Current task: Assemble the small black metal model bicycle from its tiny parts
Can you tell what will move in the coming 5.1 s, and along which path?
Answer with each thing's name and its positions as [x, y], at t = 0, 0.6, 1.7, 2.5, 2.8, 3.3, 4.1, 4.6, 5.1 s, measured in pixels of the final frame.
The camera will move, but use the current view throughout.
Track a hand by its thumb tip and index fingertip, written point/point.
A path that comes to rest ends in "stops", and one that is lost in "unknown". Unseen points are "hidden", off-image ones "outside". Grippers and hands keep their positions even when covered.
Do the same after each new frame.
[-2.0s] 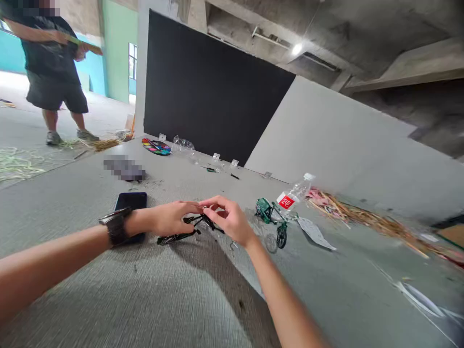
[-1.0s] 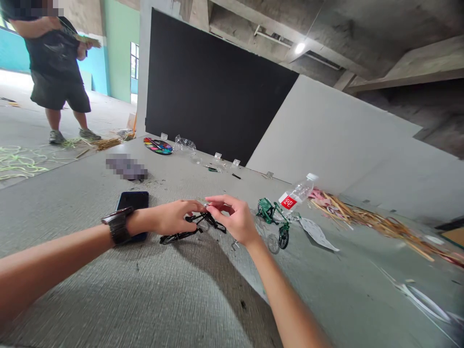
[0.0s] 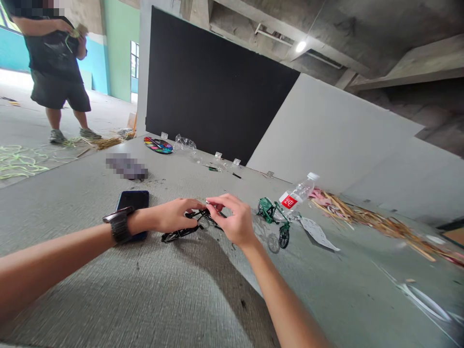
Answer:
left hand: [195, 221]/[208, 209] [196, 222]/[210, 212] [196, 222]/[209, 212] [195, 222]/[206, 212] [195, 222]/[206, 213] [196, 222]/[207, 214] [194, 217]/[214, 197] stops
right hand: [211, 206]/[205, 201] [211, 206]/[204, 201] [208, 207]/[208, 202] [210, 207]/[202, 204] [212, 208]/[203, 205] [211, 208]/[204, 207] [218, 197]/[212, 200] [227, 201]/[222, 201] [222, 211]/[217, 208]

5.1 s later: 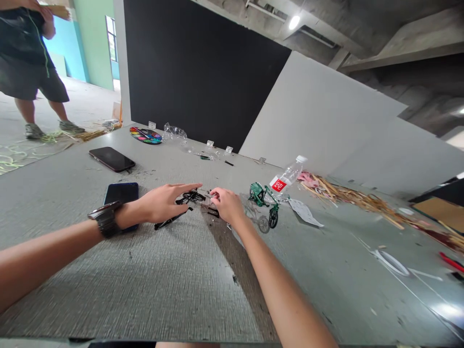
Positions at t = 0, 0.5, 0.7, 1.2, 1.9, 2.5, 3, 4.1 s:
small black screwdriver: hidden hidden hidden [226, 200] [226, 202] [225, 200] [231, 197] [237, 196]
left hand: [184, 204]/[203, 183] [188, 204]/[203, 188] [194, 203]/[203, 189] [190, 193]/[202, 183] stops
right hand: [214, 198]/[209, 195] [215, 188]/[208, 190] [213, 191]/[208, 194] [220, 198]/[219, 204] [222, 200]/[218, 204] [222, 199]/[218, 201] [229, 196]/[225, 196] [234, 194]/[230, 196]

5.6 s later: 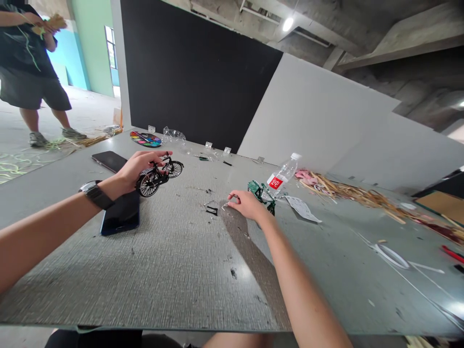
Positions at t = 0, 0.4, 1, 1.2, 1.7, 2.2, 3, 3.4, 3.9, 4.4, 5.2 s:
black model bicycle: [160, 176] [160, 176] [166, 191] [168, 195] [171, 201] [172, 207] [171, 222] [172, 223] [174, 216] [174, 213] [177, 210]
small black screwdriver: hidden hidden hidden hidden [238, 195] [236, 202] [232, 205] [230, 207] [211, 203] [212, 200] [214, 195]
small black bicycle rack part: [212, 210] [212, 210] [216, 210] [221, 208] [224, 207] [224, 207] [224, 207] hidden hidden hidden hidden
left hand: [166, 160]/[174, 153] [166, 163]/[174, 156] [176, 178]/[186, 173] [178, 181]/[189, 177] [182, 187]/[195, 182] [186, 195]/[200, 187] [191, 199]/[194, 201] [193, 209]/[200, 208] [193, 200]/[195, 202] [193, 203]/[203, 195] [193, 197]/[199, 189]
right hand: [229, 203]/[229, 201] [219, 195]/[212, 197] [217, 217]/[219, 210] [224, 213]/[225, 208] [234, 195]/[233, 199] [229, 205]/[231, 209] [226, 217]/[229, 218] [223, 214]/[225, 213] [195, 204]/[195, 201] [196, 199]/[197, 198] [202, 193]/[200, 190]

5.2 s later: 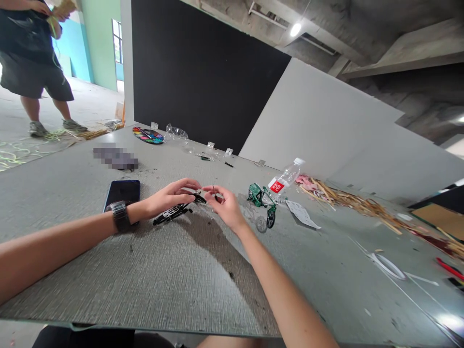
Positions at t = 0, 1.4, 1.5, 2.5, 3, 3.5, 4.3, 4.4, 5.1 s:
small black screwdriver: [216, 195] [236, 210] [237, 210] [232, 210] [232, 213] [228, 208] stops
right hand: [205, 193]/[202, 190] [234, 217]/[228, 218] [234, 216]/[228, 218] [229, 216]/[223, 216] [229, 221]/[223, 220] [222, 213]/[219, 214] stops

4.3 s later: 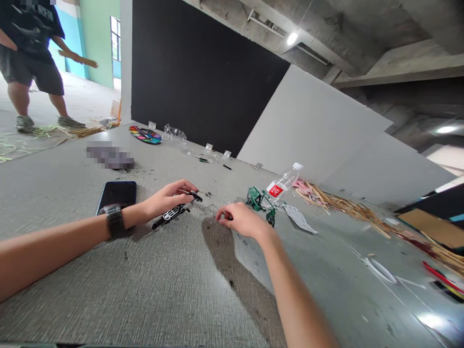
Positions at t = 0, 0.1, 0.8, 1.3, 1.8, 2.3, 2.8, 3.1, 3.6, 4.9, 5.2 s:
right hand: [222, 221]/[218, 222] [221, 221]/[217, 222] [222, 219]/[219, 220] [223, 221]/[221, 223] [224, 222]/[223, 223] [220, 225]/[222, 224] [215, 214]/[215, 216] [220, 210]/[217, 213] [219, 216]/[216, 217] stops

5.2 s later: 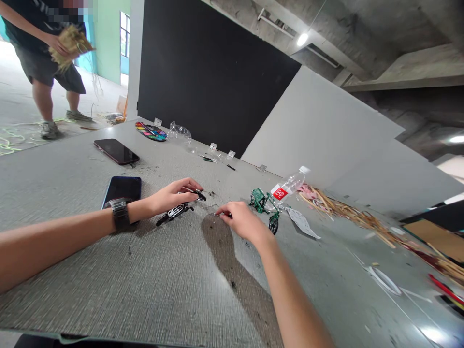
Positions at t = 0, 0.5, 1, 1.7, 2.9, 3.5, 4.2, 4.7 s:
small black screwdriver: [225, 214] [225, 213] [224, 213] [225, 201] [217, 203] stops
right hand: [223, 216]/[216, 216] [221, 215]/[216, 215] [220, 215]/[214, 215] [220, 198]/[211, 197] [212, 197]/[204, 195] stops

